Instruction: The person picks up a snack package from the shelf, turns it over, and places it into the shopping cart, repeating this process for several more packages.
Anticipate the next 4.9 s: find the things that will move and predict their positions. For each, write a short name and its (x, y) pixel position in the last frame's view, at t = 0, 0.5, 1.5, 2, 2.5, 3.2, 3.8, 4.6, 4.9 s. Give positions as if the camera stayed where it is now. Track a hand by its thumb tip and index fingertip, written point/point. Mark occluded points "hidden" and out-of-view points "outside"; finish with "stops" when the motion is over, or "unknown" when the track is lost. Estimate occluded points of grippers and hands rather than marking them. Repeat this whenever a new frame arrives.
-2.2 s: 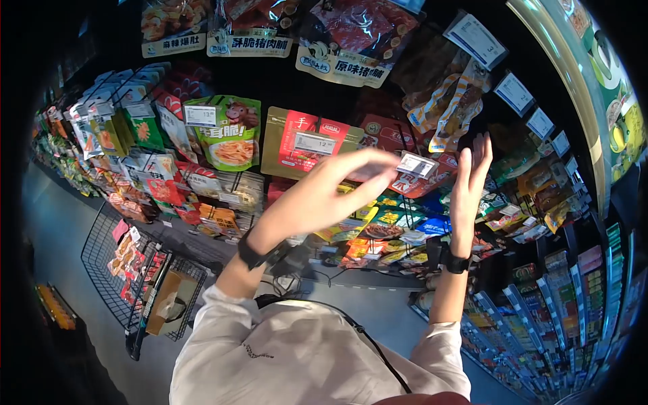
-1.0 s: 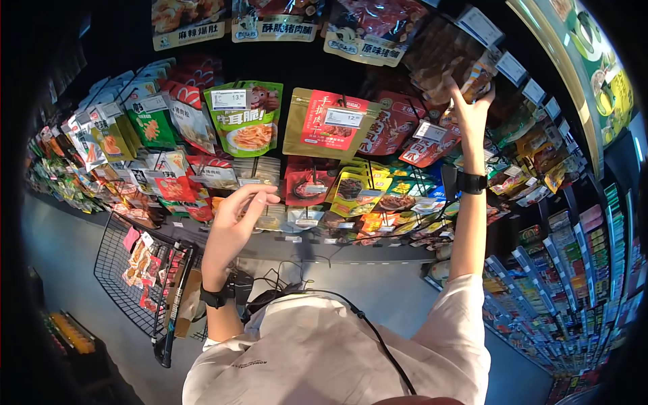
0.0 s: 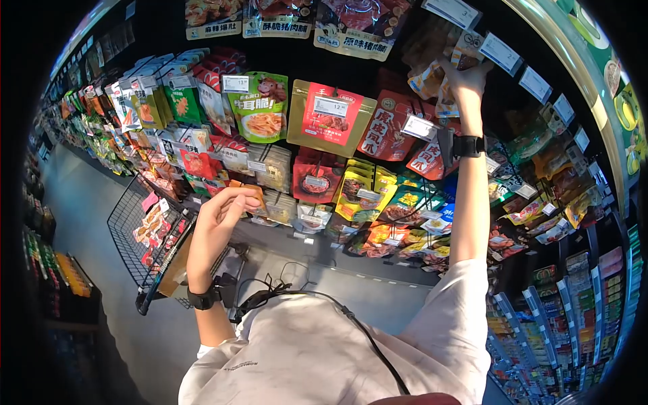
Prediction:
orange-striped clear snack packet: hidden hidden (149, 229) (149, 229) (154, 228) (127, 194) (197, 206) (409, 159) (472, 148)
bunch of orange-striped snack packets: (446, 71) (448, 66) hidden hidden hidden hidden (459, 85) stops
left hand: (244, 197)/(254, 194) (242, 208)/(251, 203) (90, 220)/(94, 220) (144, 232)/(146, 240) (148, 242)/(148, 247) (114, 195)/(115, 195) (174, 189)/(177, 181) (403, 132)/(407, 125) (483, 83)/(473, 49)
right hand: (440, 58)/(482, 60) (444, 69)/(484, 61) (305, 151)/(324, 133) (200, 159)/(212, 140) (214, 173)/(226, 156) (220, 193)/(231, 174) (330, 275)/(332, 255) (395, 190)/(416, 156) (461, 170)/(487, 145)

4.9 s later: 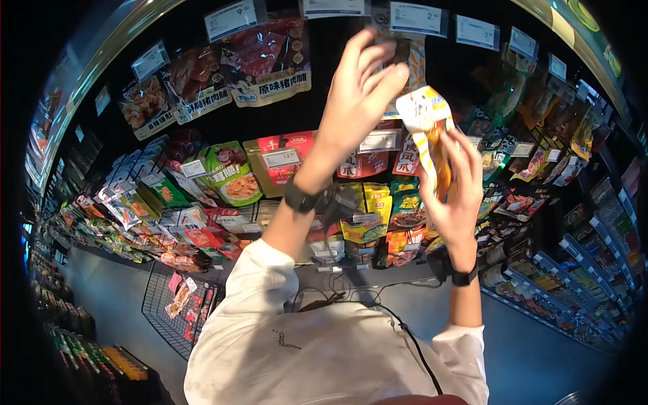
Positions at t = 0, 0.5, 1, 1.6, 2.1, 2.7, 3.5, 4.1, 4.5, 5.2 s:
orange-striped clear snack packet: (433, 142) (434, 66) (422, 61) (393, 89) (391, 85) (403, 76) (403, 76) (403, 76) (403, 76) (396, 77)
bunch of orange-striped snack packets: (407, 63) (407, 63) hidden hidden hidden (375, 63) (395, 66) (389, 73) (394, 78) (404, 75)
left hand: (403, 69)/(380, 32) (413, 39)/outside (406, 45)/(409, 13) (410, 43)/(402, 38) (404, 31)/(386, 22) (337, 32)/(351, 31) (346, 52)/(345, 38) (346, 45)/(347, 42) (343, 45)/(345, 42) (356, 47)/(362, 44)
right hand: (429, 174)/(445, 134) (412, 89)/(426, 50) (395, 83)/(410, 43) (398, 71)/(413, 40) (388, 54)/(394, 28) (424, 34)/(413, 31) (407, 39)/(396, 42) (397, 50)/(390, 33) (403, 50)/(392, 33) (405, 55)/(397, 47)

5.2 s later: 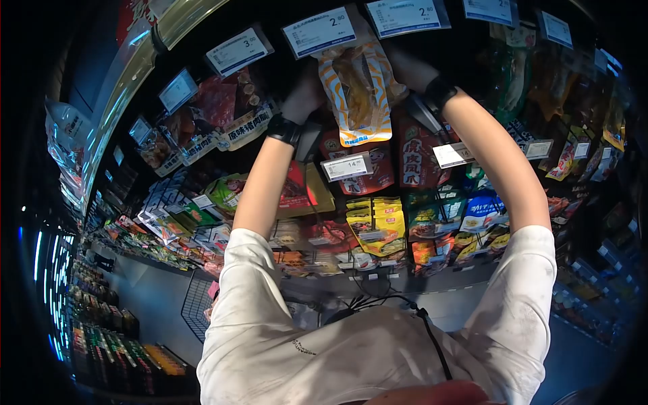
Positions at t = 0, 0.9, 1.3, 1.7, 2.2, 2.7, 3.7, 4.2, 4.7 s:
bunch of orange-striped snack packets: (383, 83) (356, 81) (358, 87) (346, 80) (349, 78) (349, 75) (349, 75) (349, 75) (365, 75)
left hand: (325, 65)/(334, 58) (293, 69)/(322, 60) (333, 78)/(359, 79) (310, 62)/(338, 61) (299, 63)/(320, 64) (294, 93)/(300, 81) (335, 38)/(337, 36) (340, 91)/(355, 88) (306, 73)/(322, 64)
right hand: (376, 60)/(371, 52) (416, 27)/(399, 33) (376, 60)/(352, 65) (384, 43)/(361, 57) (368, 45)/(351, 58) (415, 48)/(404, 44) (335, 83)/(327, 51) (341, 110)/(363, 76) (413, 67)/(407, 59)

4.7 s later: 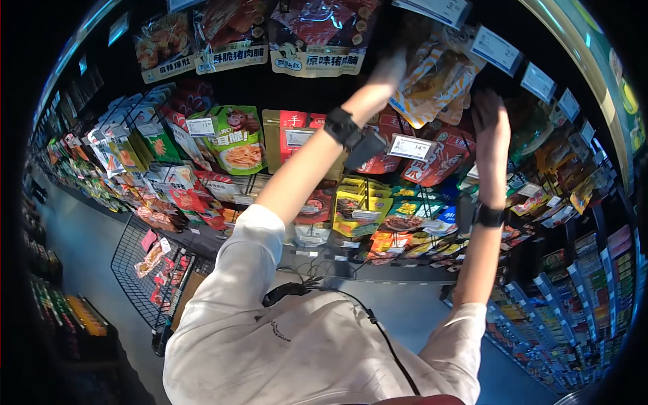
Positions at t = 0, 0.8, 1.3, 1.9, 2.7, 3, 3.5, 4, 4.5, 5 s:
orange-striped clear snack packet: (435, 83) (422, 88) (422, 85) (429, 91) (443, 95) (448, 97) stops
bunch of orange-striped snack packets: (440, 76) (431, 89) (434, 77) (438, 87) (440, 88) (432, 82) stops
left hand: (402, 46)/(411, 46) (412, 40)/(419, 49) (382, 57)/(384, 53) (373, 49)/(375, 52) (398, 39)/(401, 47) (407, 47)/(410, 50) (396, 194)/(380, 192) (329, 304)/(334, 300) (346, 335)/(355, 334) (237, 291)/(272, 308)
right hand: (501, 102)/(487, 89) (451, 57)/(449, 53) (470, 51)/(443, 47) (481, 62)/(469, 49) (457, 67)/(451, 57) (469, 67)/(469, 55) (508, 120)/(498, 108) (310, 279)/(295, 267) (342, 285)/(346, 284) (298, 289)/(283, 263)

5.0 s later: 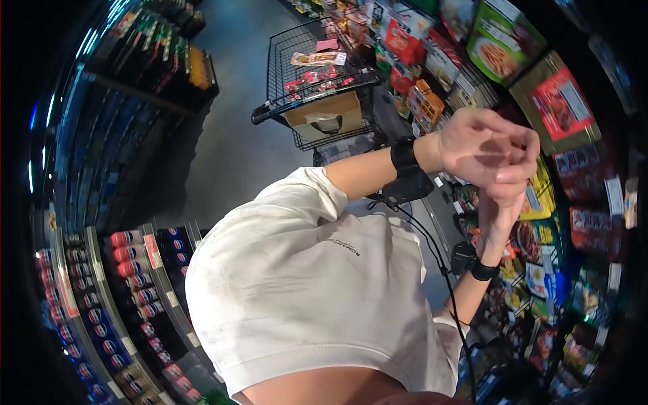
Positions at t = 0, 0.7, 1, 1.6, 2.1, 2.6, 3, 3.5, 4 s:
orange-striped clear snack packet: (327, 59) (327, 59) (327, 59) (329, 61) (327, 44) (358, 26) (434, 144) (564, 223) (618, 237)
left hand: (505, 117)/(529, 162) outside (251, 12)/(251, 15) (235, 85)/(236, 88) (252, 47)/(250, 50) (339, 1)/outside (441, 139)/(458, 130) (581, 213)/(593, 201) (638, 200)/(640, 206)
right hand: (504, 179)/(501, 151) (314, 14)/outside (283, 4)/(283, 4) (329, 69)/(330, 67) (328, 38)/(325, 35) (368, 25)/(373, 11) (453, 135)/(467, 123) (530, 216)/(596, 247) (592, 230)/(627, 236)

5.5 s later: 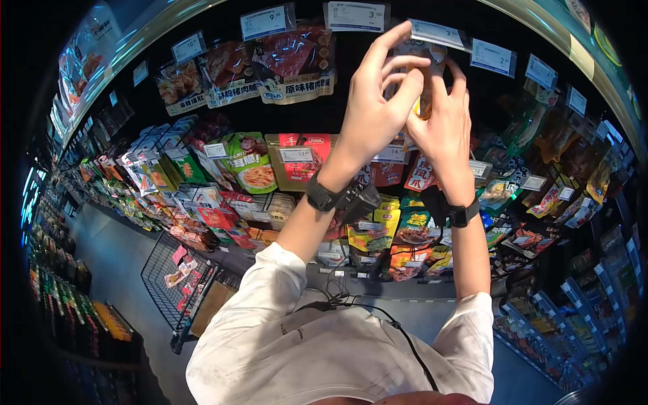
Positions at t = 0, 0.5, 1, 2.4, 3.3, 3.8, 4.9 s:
orange-striped clear snack packet: (425, 86) (405, 79) (397, 78) hidden hidden hidden hidden
orange-striped clear snack packet: (173, 278) (173, 278) (173, 278) hidden (172, 279) (173, 277) (160, 234)
left hand: (419, 75)/(408, 29) (311, 152)/(310, 122) (245, 177)/(245, 159) (188, 248)/(186, 236) (173, 273)/(175, 274) (185, 275)/(176, 269) (153, 240)/(153, 236)
right hand: (409, 98)/(428, 59) (392, 83)/(402, 55) (381, 72)/(406, 46) (379, 102)/(404, 76) (186, 201)/(188, 192) (186, 215)/(188, 213) (221, 248)/(222, 245)

